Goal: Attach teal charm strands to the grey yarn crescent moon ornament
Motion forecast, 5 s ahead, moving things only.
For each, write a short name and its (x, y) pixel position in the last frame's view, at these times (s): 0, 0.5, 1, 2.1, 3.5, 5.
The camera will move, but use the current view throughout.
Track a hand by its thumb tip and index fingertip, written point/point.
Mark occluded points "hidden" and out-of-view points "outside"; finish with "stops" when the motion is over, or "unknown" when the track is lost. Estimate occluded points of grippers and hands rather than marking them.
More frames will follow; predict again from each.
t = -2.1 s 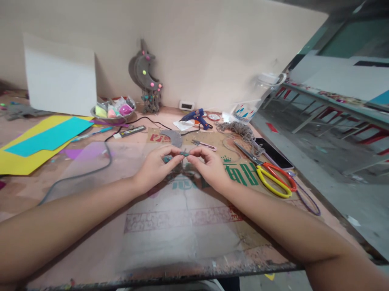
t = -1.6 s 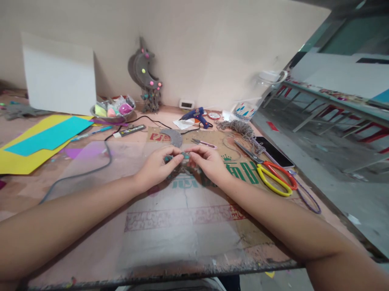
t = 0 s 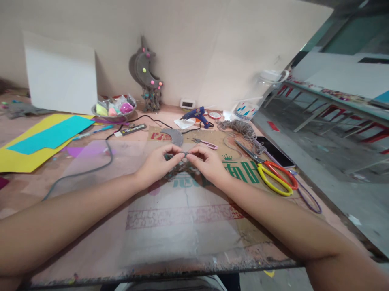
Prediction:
left hand: (184, 155)/(182, 157) (184, 155)/(183, 157) (184, 153)/(184, 144) (174, 143)/(170, 159) (184, 154)/(183, 155) (182, 154)/(185, 149)

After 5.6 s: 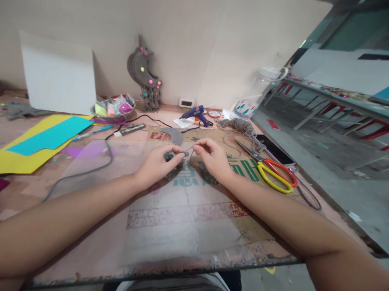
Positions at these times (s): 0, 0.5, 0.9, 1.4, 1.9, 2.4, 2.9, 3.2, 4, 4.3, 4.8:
grey yarn crescent moon ornament: (176, 136) (176, 137) (175, 136) (179, 122) (203, 85) (207, 90) (209, 83) (211, 81) (205, 99) (200, 95) (201, 97)
teal charm yarn strand: (187, 155) (207, 148) (192, 166) (188, 160) (206, 136) (211, 142) (206, 142) (206, 147) (204, 154) (199, 152) (203, 157)
left hand: (183, 154)/(182, 156) (177, 143)/(174, 146) (179, 145)/(170, 147) (178, 139)/(171, 139) (202, 117)/(199, 120) (206, 129)/(196, 121) (205, 127)/(194, 125) (202, 126)/(193, 125) (209, 135)/(190, 141) (204, 131)/(190, 139) (208, 136)/(183, 142)
right hand: (194, 146)/(194, 148) (209, 131)/(212, 133) (200, 148)/(198, 151) (202, 132)/(196, 137) (218, 122)/(213, 125) (220, 119)/(220, 122) (219, 119)/(224, 122) (223, 117)/(223, 120) (212, 125)/(222, 133) (220, 122)/(219, 125) (215, 117)/(220, 122)

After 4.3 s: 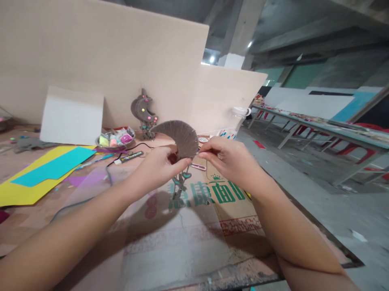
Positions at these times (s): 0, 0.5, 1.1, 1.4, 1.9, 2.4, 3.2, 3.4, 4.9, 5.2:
grey yarn crescent moon ornament: (185, 136) (186, 138) (175, 127) (177, 130) (177, 129) (166, 120) (169, 122) (165, 119) (171, 124) (173, 126)
teal charm yarn strand: (187, 175) (189, 180) (179, 171) (180, 170) (179, 169) (173, 158) (177, 162) (174, 161) (175, 164) (179, 166)
pink thread snips: (199, 167) (199, 167) (199, 167) (199, 167) (192, 158) hidden hidden hidden hidden hidden
left hand: (190, 160)/(180, 165) (193, 163)/(175, 169) (183, 148)/(169, 157) (183, 150)/(168, 159) (184, 148)/(169, 159) (176, 138)/(160, 149) (179, 141)/(162, 151) (175, 137)/(158, 148) (179, 143)/(162, 152) (180, 147)/(167, 156)
right hand: (200, 154)/(200, 155) (195, 151)/(200, 153) (202, 153)/(200, 157) (201, 161)/(198, 156) (199, 158)/(195, 157) (191, 154)/(187, 153) (190, 151)/(187, 145) (189, 156)/(184, 151) (191, 153)/(188, 144) (191, 153)/(189, 143)

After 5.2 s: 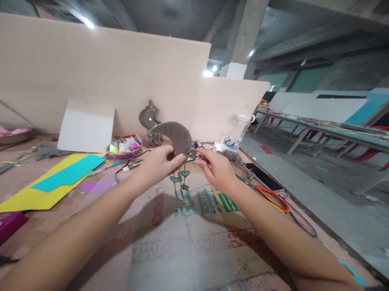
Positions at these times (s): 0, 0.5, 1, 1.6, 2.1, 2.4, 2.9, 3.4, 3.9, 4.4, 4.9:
grey yarn crescent moon ornament: (179, 136) (179, 138) (180, 139) (174, 138) (168, 136) (171, 136) (174, 138) (176, 139) (177, 141) (179, 142) (162, 156)
teal charm yarn strand: (185, 174) (183, 177) (183, 177) (180, 170) (172, 164) (179, 164) (180, 163) (183, 164) (184, 167) (185, 169) (169, 179)
pink thread snips: (196, 156) (196, 156) (197, 157) (201, 155) (204, 154) (206, 153) (192, 163) (189, 161) (190, 160) (191, 160) hidden
loose length of grey yarn: hidden hidden hidden (200, 167) (192, 168) stops
left hand: (186, 155)/(173, 163) (186, 159)/(174, 165) (188, 160)/(171, 166) (181, 157)/(174, 163) (176, 153)/(168, 159) (178, 152)/(170, 160) (179, 155)/(167, 162) (181, 156)/(170, 163) (183, 158)/(175, 164) (184, 159)/(172, 166) (167, 168)/(156, 171)
right hand: (196, 161)/(194, 151) (196, 162)/(194, 152) (195, 163)/(193, 156) (208, 167)/(213, 169) unknown

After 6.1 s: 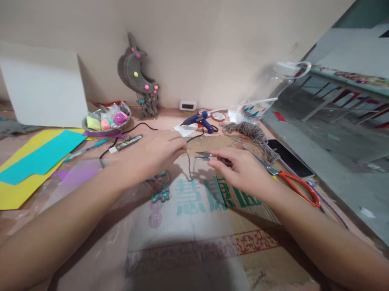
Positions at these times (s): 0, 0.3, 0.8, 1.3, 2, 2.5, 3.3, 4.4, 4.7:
pink thread snips: (211, 158) (211, 162) (209, 165) (212, 153) (225, 163) (235, 164) stops
loose length of grey yarn: (190, 166) (193, 170) (193, 172) (193, 170) (193, 170) (193, 170) (198, 161) (225, 136) (226, 139)
left hand: (182, 150)/(184, 151) (183, 160)/(190, 158) (186, 165)/(191, 162) (183, 151)/(184, 151) (212, 169)/(207, 174) (147, 148)/(134, 154) (152, 154)/(145, 153) unknown
right hand: (209, 162)/(205, 156) (210, 166)/(208, 165) (206, 167)/(202, 168) (212, 157)/(212, 152) (211, 169)/(205, 166) outside (227, 160)/(221, 150) (234, 141)/(229, 131) (212, 158)/(206, 150)

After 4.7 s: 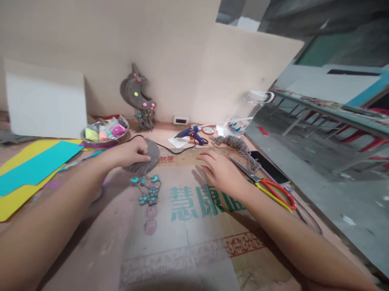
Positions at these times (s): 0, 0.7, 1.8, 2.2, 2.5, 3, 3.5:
grey yarn crescent moon ornament: hidden (159, 130) (183, 169) (182, 173) stops
teal charm yarn strand: (155, 188) (155, 180) (191, 200) stops
teal charm yarn strand: hidden hidden (157, 224) (170, 220) (195, 183) (201, 185) (201, 180)
loose length of grey yarn: (213, 149) (214, 158) stops
right hand: (202, 166)/(197, 159) (169, 173)/(163, 163) (188, 166)/(188, 159) (193, 168)/(190, 161) (191, 185)/(182, 172) (197, 186)/(192, 169) (195, 180)/(191, 167)

